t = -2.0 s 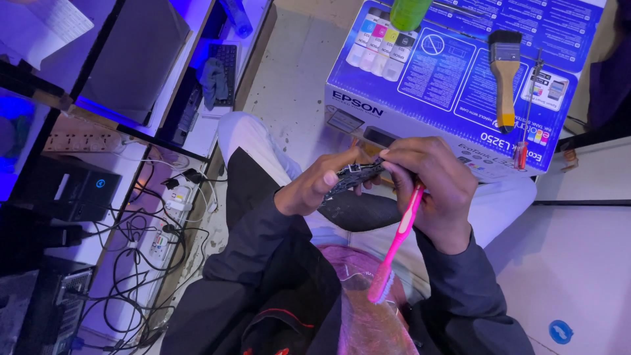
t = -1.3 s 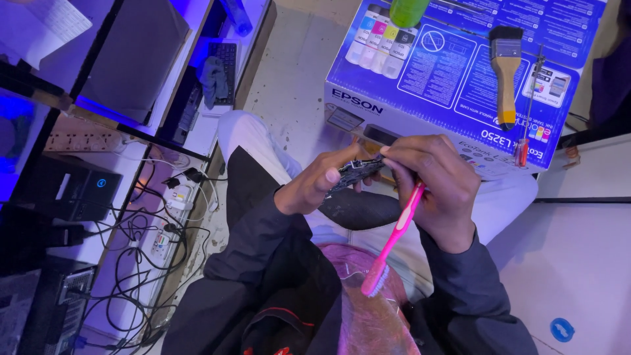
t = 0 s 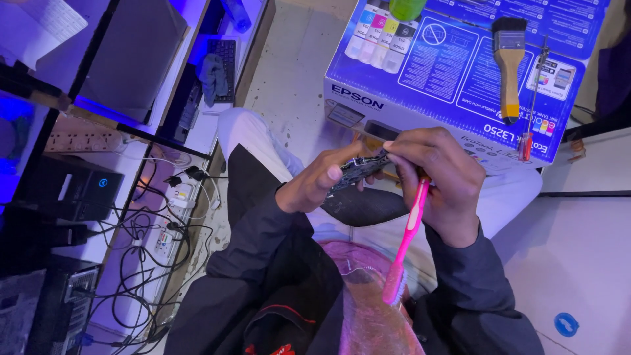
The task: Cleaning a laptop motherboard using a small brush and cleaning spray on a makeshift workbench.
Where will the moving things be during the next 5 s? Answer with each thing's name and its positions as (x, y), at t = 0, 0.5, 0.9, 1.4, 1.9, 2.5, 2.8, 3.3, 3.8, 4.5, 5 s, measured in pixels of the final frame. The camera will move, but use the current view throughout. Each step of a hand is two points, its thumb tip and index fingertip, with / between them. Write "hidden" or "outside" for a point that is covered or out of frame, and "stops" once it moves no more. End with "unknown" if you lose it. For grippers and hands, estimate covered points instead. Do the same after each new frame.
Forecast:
green laptop motherboard: (355, 172) (355, 172) (355, 172) (352, 173) (347, 173) (352, 169) (342, 177) (340, 167) (337, 166) (356, 153) (321, 147)
pink toothbrush: (409, 237) (412, 238) (412, 238) (403, 238) (390, 236) (413, 229) (402, 180) (406, 164) (412, 143) (392, 185) (400, 183)
left hand: (339, 171)/(374, 171) (337, 170)/(375, 172) (336, 170)/(374, 171) (337, 170)/(374, 172) (337, 167)/(373, 172) (329, 160)/(378, 164) (308, 139)/(366, 149) (299, 125)/(369, 135) (293, 111)/(366, 130) (343, 194)/(365, 131) (359, 202)/(357, 132)
right hand: (393, 149)/(388, 151) (393, 150)/(390, 150) (392, 150)/(390, 149) (385, 154)/(383, 153) (380, 157)/(374, 157) (400, 156)/(410, 138) (395, 185)/(399, 160) (417, 175)/(406, 164) (426, 152)/(416, 150) (428, 181)/(412, 184) (444, 175)/(419, 180)

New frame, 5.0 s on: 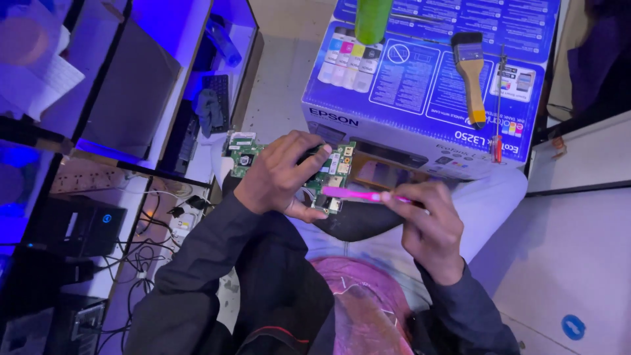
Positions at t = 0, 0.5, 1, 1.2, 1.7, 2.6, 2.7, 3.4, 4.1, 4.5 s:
green laptop motherboard: (294, 171) (300, 173) (302, 171) (296, 168) (286, 164) (292, 163) (293, 162) (306, 159) (302, 181) (307, 180)
pink toothbrush: (373, 197) (386, 186) (386, 183) (377, 193) (385, 189) (364, 160) (363, 158) (370, 165) (364, 179) (365, 172)
left hand: (335, 219)/(327, 154) (319, 226)/(327, 156) (326, 225)/(330, 156) (327, 220)/(326, 152) (335, 211)/(325, 148) (341, 211)/(335, 149) (343, 210)/(336, 148) (301, 205)/(320, 132) (276, 231)/(323, 155) (287, 228)/(326, 154)
right hand: (413, 186)/(390, 192) (409, 185)/(393, 189) (404, 187)/(390, 187) (392, 201)/(383, 194) (417, 192)/(396, 193) (359, 175)/(355, 184) (359, 174)/(354, 184) (372, 188)/(353, 182) (376, 196)/(370, 174) (400, 186)/(377, 174)

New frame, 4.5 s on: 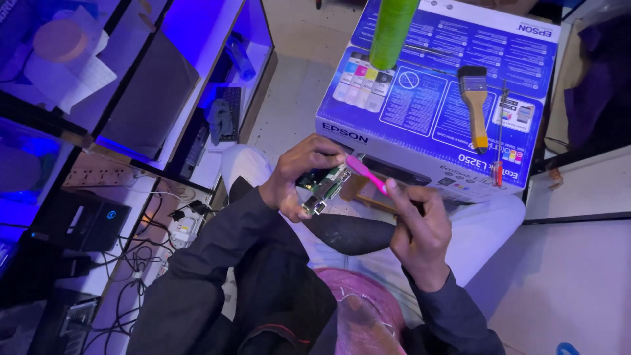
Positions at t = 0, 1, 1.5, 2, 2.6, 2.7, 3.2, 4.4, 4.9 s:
green laptop motherboard: (325, 184) (312, 167) (323, 147) (278, 163) (278, 156) (279, 158) (274, 158) (278, 158) (288, 147)
pink toothbrush: (378, 183) (394, 171) (416, 165) (385, 176) (373, 206) (400, 188) (395, 192) (398, 200) (378, 196)
left hand: (303, 228)/(344, 163) (365, 223)/(369, 172) (296, 205)/(304, 188) (298, 173)/(326, 152) (284, 173)/(327, 149) (282, 172)/(327, 149) (275, 168)/(321, 150) (277, 169)/(319, 156) (285, 159)/(326, 154)
right hand: (410, 200)/(389, 186) (384, 185)/(382, 178) (399, 180)/(395, 180) (389, 192)/(376, 186) (396, 210)/(384, 204) (410, 205)/(402, 194) (414, 207)/(401, 196) (428, 198)/(401, 197) (403, 188)/(385, 192)

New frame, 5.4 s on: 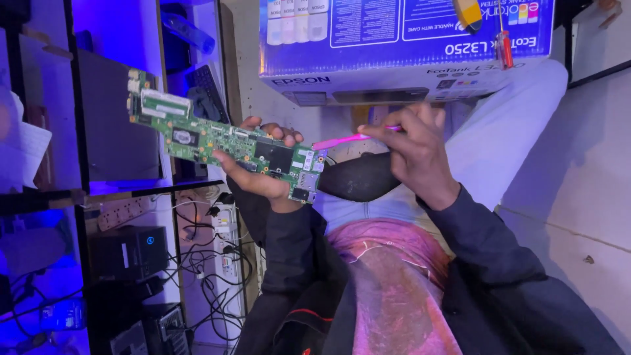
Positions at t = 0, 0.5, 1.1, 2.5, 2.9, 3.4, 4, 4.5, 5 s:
green laptop motherboard: (227, 145) (220, 154) (212, 167) (222, 155) (214, 159) (220, 148) (224, 156) (206, 163) (213, 153)
pink toothbrush: (357, 137) (355, 135) (391, 129) (368, 122) (335, 152) (349, 160) (340, 162) (309, 193) (326, 198)
left hand: (220, 155)/(257, 122) (214, 166)/(247, 126) (206, 181)/(231, 134) (215, 170)/(245, 129) (218, 168)/(252, 125) (216, 154)/(249, 120) (216, 154)/(248, 127) (221, 163)/(253, 128) (230, 151)/(264, 124)
right hand: (392, 130)/(365, 134) (392, 137)/(361, 132) (420, 138)/(392, 131) (408, 126)/(372, 122) (373, 151)/(339, 149) (384, 158)/(352, 158) (360, 159)/(346, 153) (310, 178)/(296, 177) (316, 178)/(306, 184)

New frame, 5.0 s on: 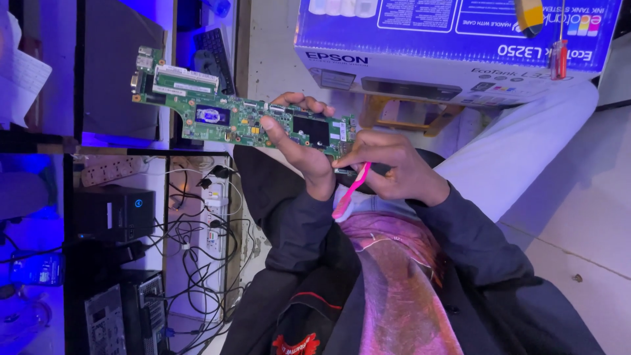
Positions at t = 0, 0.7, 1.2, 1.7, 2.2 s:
green laptop motherboard: (243, 119) (255, 107) (273, 92) (274, 91) (277, 89)
pink toothbrush: (356, 184) (356, 171) (349, 173) (355, 177) (347, 181)
left hand: (262, 120)/(300, 97) (277, 113)/(316, 95) (294, 103)/(334, 94) (297, 100)/(335, 94) (300, 101)/(336, 94)
right hand: (349, 162)/(337, 167) (351, 163)/(347, 164) (363, 174)/(352, 174) (359, 181)/(351, 165) (356, 183)/(353, 167)

